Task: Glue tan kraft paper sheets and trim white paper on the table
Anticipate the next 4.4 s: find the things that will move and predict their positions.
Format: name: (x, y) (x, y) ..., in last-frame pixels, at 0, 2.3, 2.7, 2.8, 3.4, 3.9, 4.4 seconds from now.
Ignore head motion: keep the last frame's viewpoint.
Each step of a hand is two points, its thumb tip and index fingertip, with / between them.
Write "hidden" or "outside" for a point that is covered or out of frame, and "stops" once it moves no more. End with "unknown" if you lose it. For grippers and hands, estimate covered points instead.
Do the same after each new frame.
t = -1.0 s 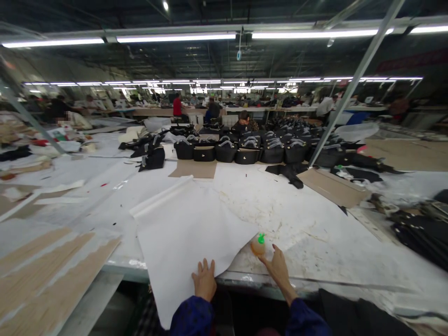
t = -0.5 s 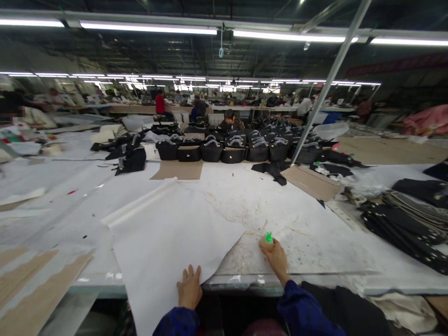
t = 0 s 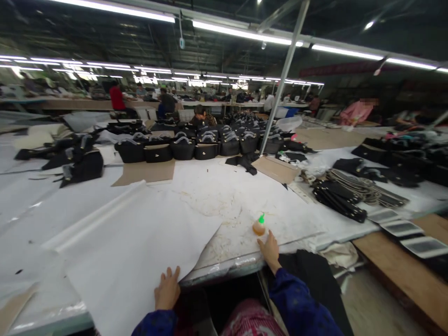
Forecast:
large white paper sheet: (137, 247) (155, 270) (149, 285) stops
blue thread snips: hidden (287, 255) (290, 276) (280, 279) (239, 293) (238, 294) (239, 297)
left hand: (169, 284)/(178, 268) outside/(167, 313) (205, 316)/(203, 277) (212, 301)/(214, 263) (219, 287)/(218, 268) stops
right hand: (259, 240)/(268, 231) (287, 258)/(291, 259) (286, 277)/(284, 273) (277, 275)/(274, 272) (237, 283)/(234, 288) (235, 283)/(232, 290) (232, 283)/(231, 290)

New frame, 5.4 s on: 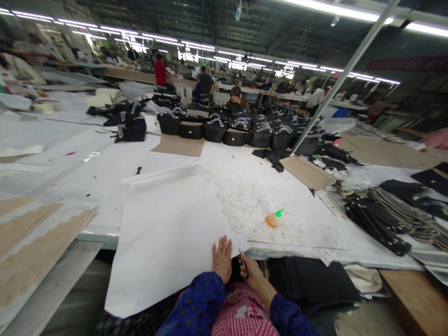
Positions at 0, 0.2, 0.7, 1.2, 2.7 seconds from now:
large white paper sheet: (169, 235) (169, 238) (169, 241) (168, 241) (173, 250)
blue thread snips: (242, 262) (242, 261) (243, 270) (245, 276) (243, 277)
left hand: (225, 259)/(230, 241) (224, 262)/(231, 243) (225, 269)/(231, 251) (225, 274)/(234, 257) (228, 281)/(237, 264)
right hand: (241, 252)/(240, 257) (241, 252)/(240, 257) (241, 259)/(241, 266) (242, 262)/(242, 268) (241, 262)/(237, 263)

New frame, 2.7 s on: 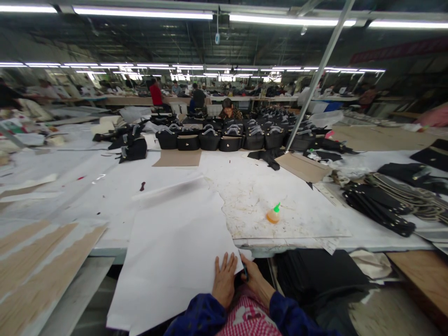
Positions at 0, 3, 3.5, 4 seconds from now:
large white paper sheet: (178, 252) (175, 261) (178, 253) (175, 250)
blue thread snips: (244, 268) (236, 256) (234, 249) hidden
left hand: (231, 274)/(237, 257) (218, 287)/(225, 276) stops
right hand: (240, 254)/(239, 257) (229, 243)/(227, 249) (230, 240)/(228, 246) (229, 239)/(228, 243)

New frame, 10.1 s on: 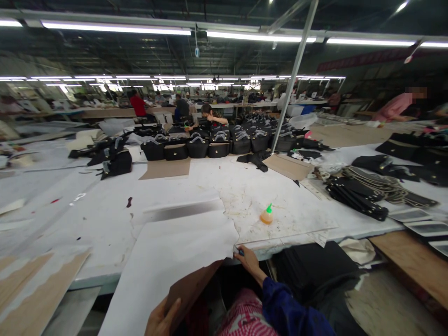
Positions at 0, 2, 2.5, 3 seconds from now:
large white paper sheet: (175, 257) (179, 264) (172, 273) (174, 266)
blue thread snips: (238, 251) (235, 250) (226, 252) (243, 253)
left hand: (184, 295)/(186, 291) (240, 289)/(220, 261) (226, 299)/(208, 265) (215, 264)/(218, 265)
right hand: (236, 255)/(237, 251) (227, 258)/(227, 257) (220, 259)/(223, 260) (241, 246)/(238, 252)

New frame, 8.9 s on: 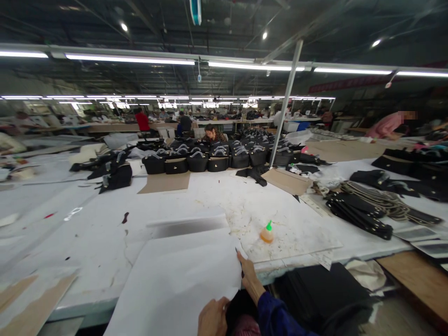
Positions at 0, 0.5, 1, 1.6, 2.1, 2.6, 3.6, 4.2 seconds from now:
large white paper sheet: (182, 280) (180, 287) (183, 286) (158, 275) (156, 271) (142, 270) (102, 311) outside
blue thread snips: (241, 266) (242, 272) (241, 267) (200, 221) (209, 253) (186, 225) (219, 243) (139, 262)
left hand: (223, 305)/(229, 305) (219, 303)/(225, 302) (223, 306)/(229, 307) (169, 254)/(167, 240) unknown
right hand: (237, 251)/(235, 253) (239, 259)/(240, 266) (238, 253)/(238, 261) (196, 220)/(196, 217) (202, 254)/(208, 254) (181, 237)/(176, 226) (199, 276)/(192, 247) (111, 295)/(104, 275)

